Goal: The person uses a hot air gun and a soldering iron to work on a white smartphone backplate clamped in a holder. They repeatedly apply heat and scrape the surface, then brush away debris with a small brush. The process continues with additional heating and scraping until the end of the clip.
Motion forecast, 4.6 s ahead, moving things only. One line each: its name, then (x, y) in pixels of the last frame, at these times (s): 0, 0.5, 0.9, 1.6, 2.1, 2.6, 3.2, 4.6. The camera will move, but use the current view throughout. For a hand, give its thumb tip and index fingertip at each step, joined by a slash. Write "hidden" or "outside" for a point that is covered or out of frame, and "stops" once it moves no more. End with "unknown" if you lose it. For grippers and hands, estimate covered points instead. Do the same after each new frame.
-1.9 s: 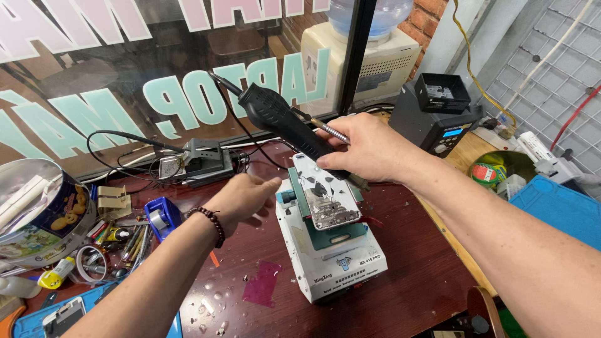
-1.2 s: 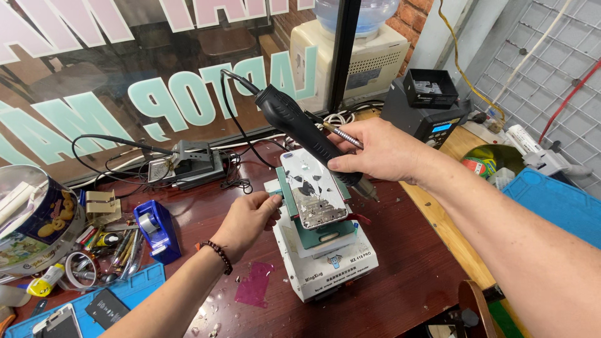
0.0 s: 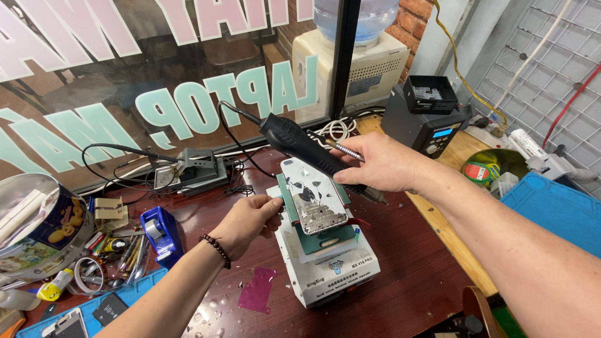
black hot air gun: (308, 150) (283, 152) (197, 151) (230, 113) (255, 106) (255, 103) (258, 104) (230, 97)
thin metal scraper tool: (344, 149) (322, 149) (374, 176) (330, 217) (321, 207) (317, 207) (314, 210) (314, 204)
left hand: (281, 198)/(284, 215) (276, 144)/(280, 145) (170, 124)/(187, 137) (242, 112)/(240, 112) (270, 113)/(259, 113) (270, 114)/(260, 110) (276, 114)/(266, 107) (249, 112)/(243, 98)
right hand: (340, 180)/(336, 160) (318, 179)/(316, 157) (381, 181)/(371, 187) (337, 229)/(335, 218) (330, 219)/(326, 214) (334, 220)/(325, 213) (328, 216)/(323, 215) (327, 216)/(321, 213)

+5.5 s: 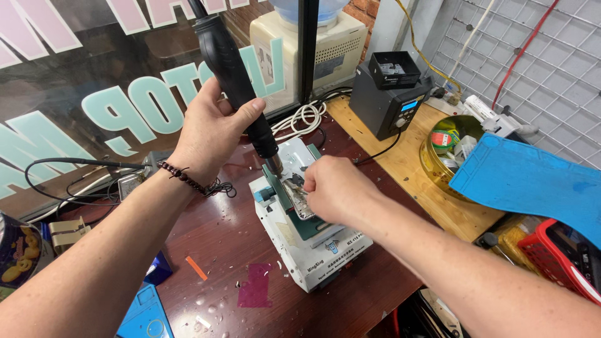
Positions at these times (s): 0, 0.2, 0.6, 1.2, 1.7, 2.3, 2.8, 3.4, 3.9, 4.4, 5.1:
black hot air gun: (237, 86) (237, 86) (173, 115) (222, 86) (216, 86) (203, 91) (226, 91) (227, 86) (156, 125) (199, 97) (200, 92)
thin metal scraper tool: (300, 188) (302, 189) (308, 184) (303, 190) (294, 188) (302, 187) (298, 187) (306, 170) (305, 193) (298, 194) (309, 173)
left hand: (260, 102)/(249, 84) (261, 101)/(250, 83) (196, 129)/(187, 116) (247, 102)/(234, 89) (241, 102)/(228, 89) (228, 104)/(216, 90) (250, 107)/(238, 93) (253, 98)/(241, 83) (179, 134)/(172, 121) (227, 108)/(213, 94) (228, 99)/(213, 84)
right hand: (314, 199)/(309, 197) (313, 198)/(311, 198) (320, 191)/(320, 188) (321, 195)/(315, 194) (306, 199)/(307, 196) (318, 193)/(312, 193) (312, 196)/(307, 196) (312, 182)/(311, 182) (319, 202)/(315, 201) (310, 205)/(307, 203) (318, 181)/(316, 180)

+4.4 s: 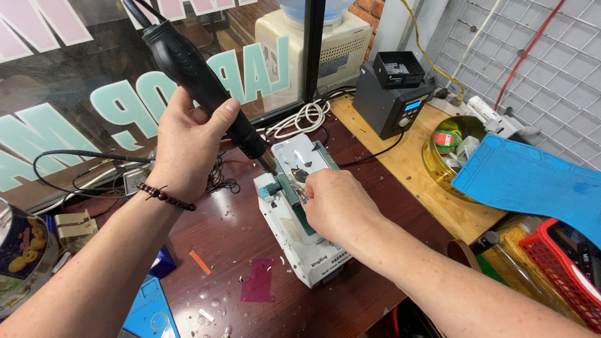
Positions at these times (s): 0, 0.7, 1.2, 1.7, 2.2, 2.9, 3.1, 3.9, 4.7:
black hot air gun: (207, 91) (208, 86) (209, 88) (214, 86) (216, 84) (230, 81) (227, 83) (234, 83) (236, 82)
thin metal scraper tool: (301, 190) (313, 169) (308, 192) (304, 192) (302, 192) (299, 190) (298, 185) stops
left hand: (234, 102)/(220, 88) (235, 94)/(220, 78) (237, 102)/(222, 87) (240, 101)/(225, 85) (243, 98)/(229, 84) (257, 97)/(242, 79) (258, 94)/(243, 74) (260, 97)/(246, 79) (263, 96)/(248, 76)
right hand: (313, 201)/(310, 199) (322, 177)/(319, 176) (315, 203)/(308, 192) (313, 205)/(306, 199) (311, 205)/(304, 197) (305, 200)/(300, 193) (306, 200)/(298, 193) (310, 194)/(304, 188) (303, 192)/(302, 188)

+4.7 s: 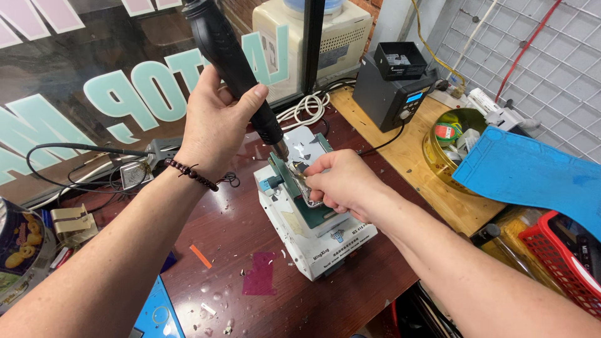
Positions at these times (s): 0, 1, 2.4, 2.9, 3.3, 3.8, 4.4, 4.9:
black hot air gun: (235, 73) (194, 71) (240, 74) (241, 74) (216, 74) (147, 143) (226, 76) (227, 79)
left hand: (263, 88)/(247, 67) (223, 95)/(209, 75) (263, 88)/(250, 70) (268, 86)/(255, 68) (242, 92)/(232, 69) (167, 156)/(164, 149) (253, 91)/(241, 76) (253, 94)/(241, 79)
right hand: (304, 185)/(302, 181) (315, 178)/(319, 179) (307, 180)/(310, 181) (305, 181)/(308, 180) (313, 172)/(313, 171) (312, 186)/(315, 185) (305, 187)/(307, 190) (308, 184)/(313, 187)

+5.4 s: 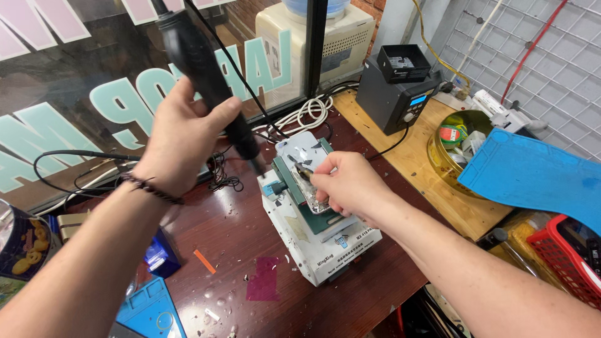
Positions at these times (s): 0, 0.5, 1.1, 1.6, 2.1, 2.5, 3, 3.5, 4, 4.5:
black hot air gun: (210, 86) (174, 108) (230, 80) (235, 78) stops
left hand: (235, 102)/(225, 84) (198, 119)/(191, 100) (255, 94)/(243, 80) (263, 87)/(250, 73) (257, 97)/(244, 83) (257, 95)/(244, 84) (263, 90)/(252, 75) stops

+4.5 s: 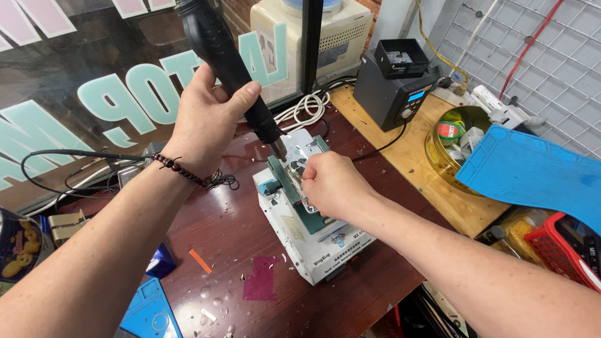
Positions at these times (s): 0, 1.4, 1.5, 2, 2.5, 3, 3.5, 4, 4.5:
black hot air gun: (229, 71) (166, 85) (172, 71) (231, 66) (239, 70) (241, 68) (241, 71) (241, 68) (238, 66)
left hand: (255, 87)/(243, 70) (188, 101)/(187, 89) (198, 82)/(195, 71) (254, 84)/(245, 66) (261, 89)/(251, 64) (263, 86)/(253, 61) (265, 87)/(254, 61) (264, 84)/(251, 61) (262, 83)/(252, 58)
right hand: (311, 176)/(313, 182) (314, 179)/(315, 186) (311, 181)/(312, 187) (303, 185)/(304, 191) (304, 180)/(306, 188) (310, 184)/(310, 190) (302, 176)/(302, 181) (301, 177)/(300, 181) (305, 179)/(306, 186)

